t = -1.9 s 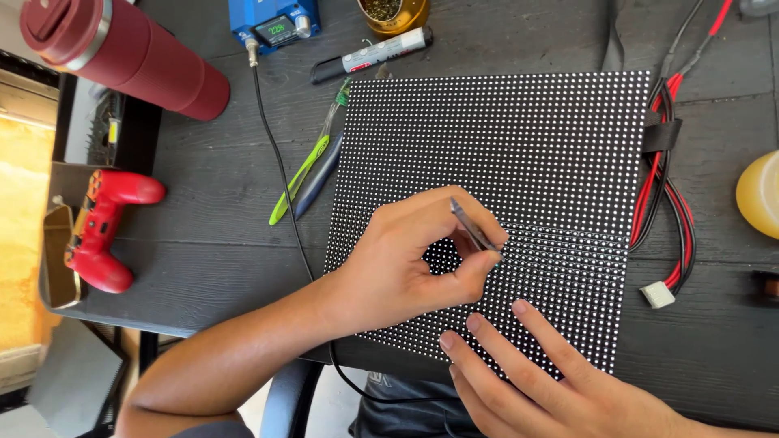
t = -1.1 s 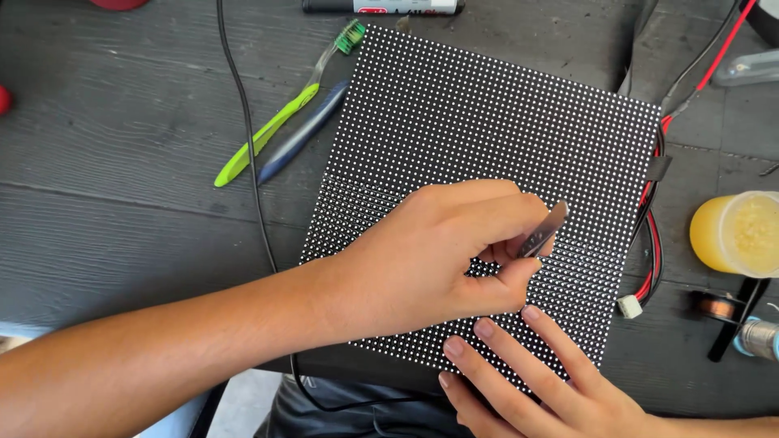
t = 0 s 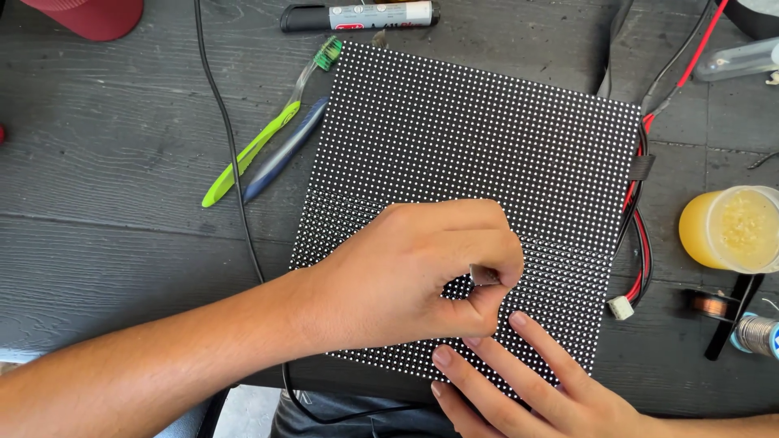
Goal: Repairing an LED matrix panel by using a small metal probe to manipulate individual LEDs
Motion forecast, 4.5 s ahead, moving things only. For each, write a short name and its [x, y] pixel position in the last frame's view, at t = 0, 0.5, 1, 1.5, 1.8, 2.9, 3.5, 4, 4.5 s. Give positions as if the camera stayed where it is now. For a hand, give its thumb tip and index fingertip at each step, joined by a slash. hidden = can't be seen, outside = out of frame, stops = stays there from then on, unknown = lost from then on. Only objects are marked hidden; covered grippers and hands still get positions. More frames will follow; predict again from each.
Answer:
metal tweezers: [486, 276] [487, 280] [489, 284] [486, 289] [487, 289] [487, 292] [486, 290] [486, 293] [487, 301]
left hand: [484, 277]/[498, 290] [489, 278]/[501, 293] [495, 277]/[506, 292] [494, 282]/[500, 295] [494, 282]/[499, 295] [494, 282]/[499, 296] [496, 283]/[498, 295] [495, 284]/[499, 296] [500, 289]/[498, 299]

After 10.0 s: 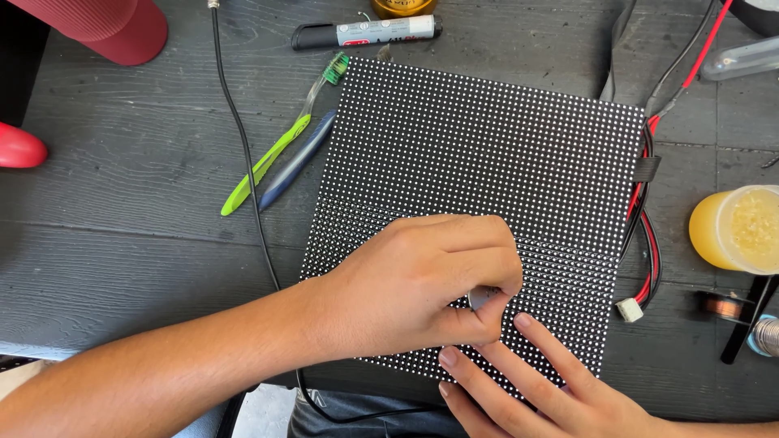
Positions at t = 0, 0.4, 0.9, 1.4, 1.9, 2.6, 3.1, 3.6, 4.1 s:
metal tweezers: [483, 296] [482, 294] [481, 291] [481, 292] [484, 233] [551, 373] [560, 211] [590, 220] [591, 221]
left hand: [494, 290]/[495, 296] [491, 287]/[496, 296] [493, 284]/[499, 292] [497, 283]/[501, 295] [531, 278]/[531, 271] outside/[625, 419] [612, 260]/[594, 252] [619, 275]/[590, 249] [615, 275]/[591, 251]
right hand: [465, 391]/[441, 377] [466, 389]/[440, 379] [472, 387]/[445, 379] [470, 389]/[444, 378] [476, 400]/[458, 389] outside outside [519, 437]/[502, 390] [520, 430]/[499, 385]

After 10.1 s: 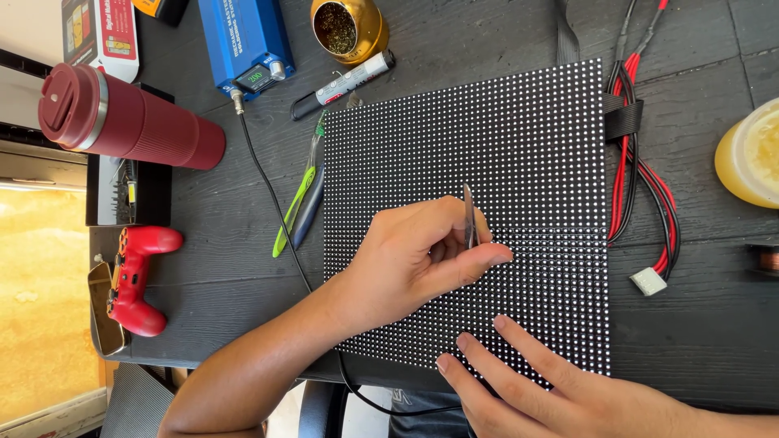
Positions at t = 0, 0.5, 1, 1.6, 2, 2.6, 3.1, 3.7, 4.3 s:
left hand: [499, 262]/[482, 249] [501, 260]/[484, 248] [501, 262]/[483, 249] [503, 262]/[486, 249] [501, 260]/[481, 250] [499, 259]/[472, 251] [496, 260]/[473, 254] stops

